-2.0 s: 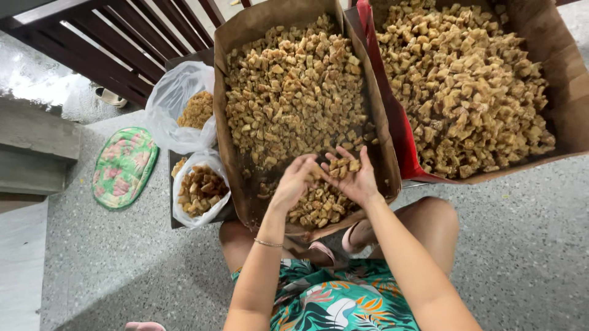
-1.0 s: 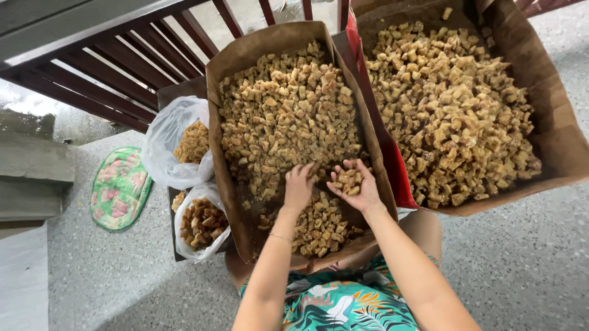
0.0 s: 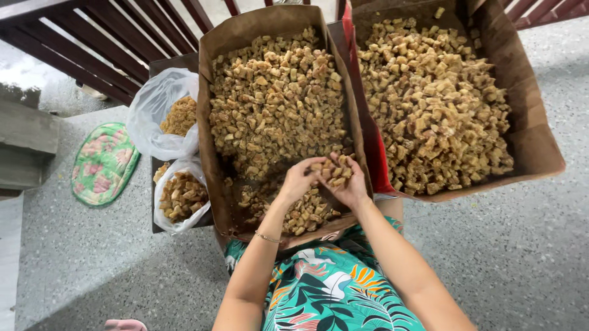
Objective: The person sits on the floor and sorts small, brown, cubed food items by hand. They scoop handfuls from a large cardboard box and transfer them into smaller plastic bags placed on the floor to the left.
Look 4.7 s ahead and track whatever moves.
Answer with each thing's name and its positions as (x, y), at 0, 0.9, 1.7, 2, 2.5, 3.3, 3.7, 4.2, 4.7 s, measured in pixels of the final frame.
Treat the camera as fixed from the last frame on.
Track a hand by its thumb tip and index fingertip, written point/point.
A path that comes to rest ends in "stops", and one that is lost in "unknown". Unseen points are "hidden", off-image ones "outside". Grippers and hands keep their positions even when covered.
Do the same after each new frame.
handful of brown food cubes: (336, 172) (347, 169) (343, 168) (341, 166) (395, 118) hidden hidden hidden hidden
left hand: (319, 173)/(322, 159) (317, 185)/(317, 176) (341, 161)/(339, 146) (311, 163)/(313, 151) (330, 151)/(333, 145) (422, 132)/(415, 92) (397, 108)/(395, 67) (415, 64)/(406, 24) (381, 33)/(392, 0)
right hand: (349, 158)/(333, 155) (359, 156)/(349, 153) (358, 149)/(336, 148) (354, 150)/(340, 149) (425, 101)/(401, 100) (423, 131)/(457, 94) (440, 107)/(450, 69) (421, 68)/(448, 27) (427, 61)/(437, 29)

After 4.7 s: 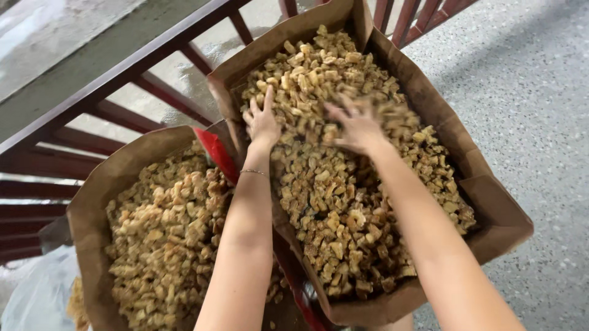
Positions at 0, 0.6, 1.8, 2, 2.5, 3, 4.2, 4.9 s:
left hand: (271, 123)/(268, 86) (334, 225)/(331, 190) (318, 140)/(294, 106) (303, 136)/(283, 99) (344, 232)/(349, 209) (249, 256)/(253, 246) (197, 266)/(172, 250) (171, 278)/(168, 256)
right hand: (332, 143)/(329, 105) (341, 223)/(343, 182) (326, 136)/(327, 107) (341, 129)/(346, 102) (364, 238)/(363, 212) (372, 230)/(372, 211) (231, 230)/(236, 193) (229, 259)/(227, 237)

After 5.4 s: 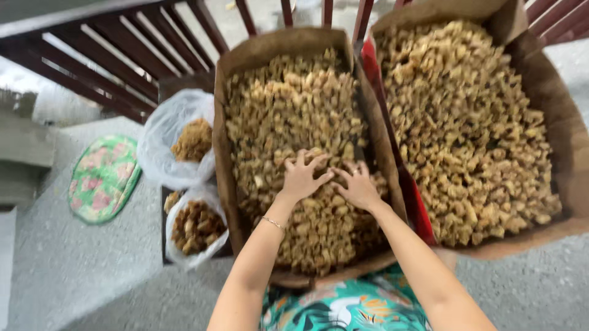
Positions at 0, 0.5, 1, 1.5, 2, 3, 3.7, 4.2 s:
left hand: (329, 178)/(322, 159) (305, 210)/(311, 198) (311, 200)/(318, 194) (338, 211)/(329, 200) (335, 213)/(333, 203) (337, 224)/(336, 205) (331, 212)/(334, 206) (321, 215)/(325, 200)
right hand: (332, 187)/(336, 169) (357, 204)/(355, 194) (370, 197)/(344, 191) (354, 201)/(333, 194) (355, 196)/(336, 198) (364, 194)/(341, 190) (351, 197)/(339, 201) (370, 187)/(357, 192)

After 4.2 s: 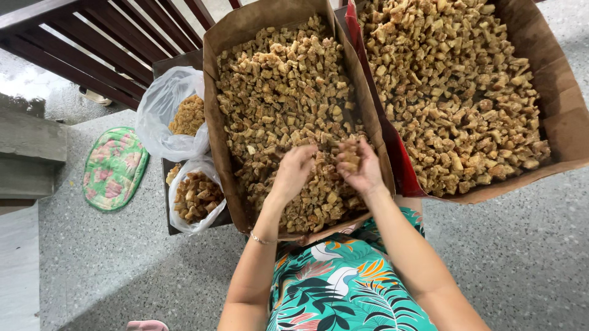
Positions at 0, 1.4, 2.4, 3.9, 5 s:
handful of brown food cubes: (349, 156) (365, 163) (356, 159) (340, 164) (344, 170)
left hand: (315, 166)/(318, 152) (319, 164)/(323, 148) (307, 154)/(311, 146) (325, 162)/(329, 154) (311, 146)/(313, 139)
right hand: (362, 138)/(350, 143) (371, 144)/(362, 143) (363, 142)/(353, 141) (352, 147)/(332, 145) (357, 148)/(341, 151)

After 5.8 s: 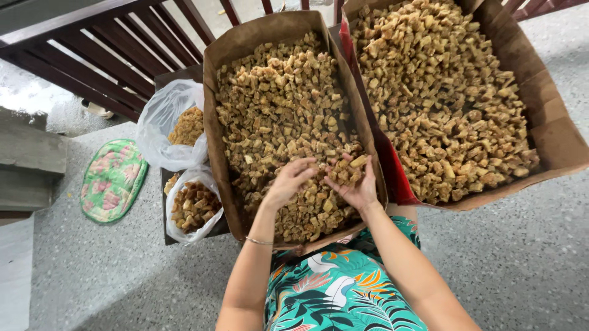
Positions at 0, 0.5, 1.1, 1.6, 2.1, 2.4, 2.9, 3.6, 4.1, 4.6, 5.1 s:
handful of brown food cubes: (349, 171) (354, 173) (355, 168) (353, 172) (382, 154) (451, 113) hidden hidden hidden hidden hidden
left hand: (313, 170)/(317, 160) (310, 160)/(316, 150) (312, 170)/(316, 160) (345, 171)/(354, 157) (297, 180)/(294, 164) (299, 183)/(292, 162) (305, 175)/(302, 162) (314, 164)/(318, 154) (275, 155)/(285, 142) (252, 159)/(246, 147) (209, 181)/(202, 168)
right hand: (371, 156)/(344, 154) (371, 154)/(352, 155) (374, 155)/(356, 147) (367, 158)/(345, 151) (401, 138)/(387, 136) (493, 93)/(461, 102) (357, 153)/(348, 154) (350, 149)/(324, 151) (333, 157)/(319, 153) (343, 158)/(333, 167) (347, 155)/(331, 158)

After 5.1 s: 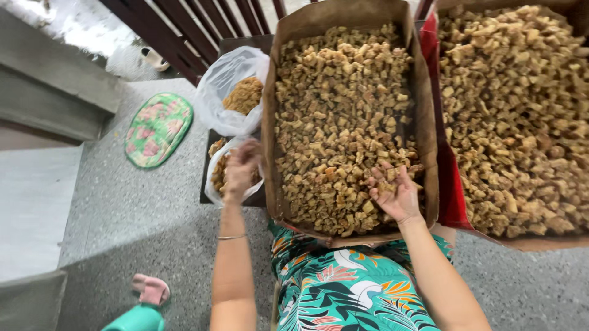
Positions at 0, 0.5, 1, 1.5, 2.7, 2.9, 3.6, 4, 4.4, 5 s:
handful of brown food cubes: (387, 181) (387, 183) (400, 185) (397, 186) (385, 189) (386, 188) (391, 188) (389, 190) (394, 187) (394, 186)
left hand: (258, 158)/(255, 143) (229, 163)/(225, 151) (354, 148)/(363, 136) (374, 161)/(373, 171) (380, 175)/(379, 168) (383, 176)/(380, 169) (373, 168)/(380, 166) (382, 178)/(386, 178) (398, 172)/(404, 165) (332, 178)/(338, 167)
right hand: (403, 167)/(386, 165) (403, 169)/(387, 167) (419, 171)/(399, 173) (407, 174)/(396, 166) (383, 182)/(382, 169) (384, 181)/(383, 170) (397, 177)/(398, 170) (398, 177)/(396, 169) (415, 170)/(387, 168) (411, 173)/(395, 162)

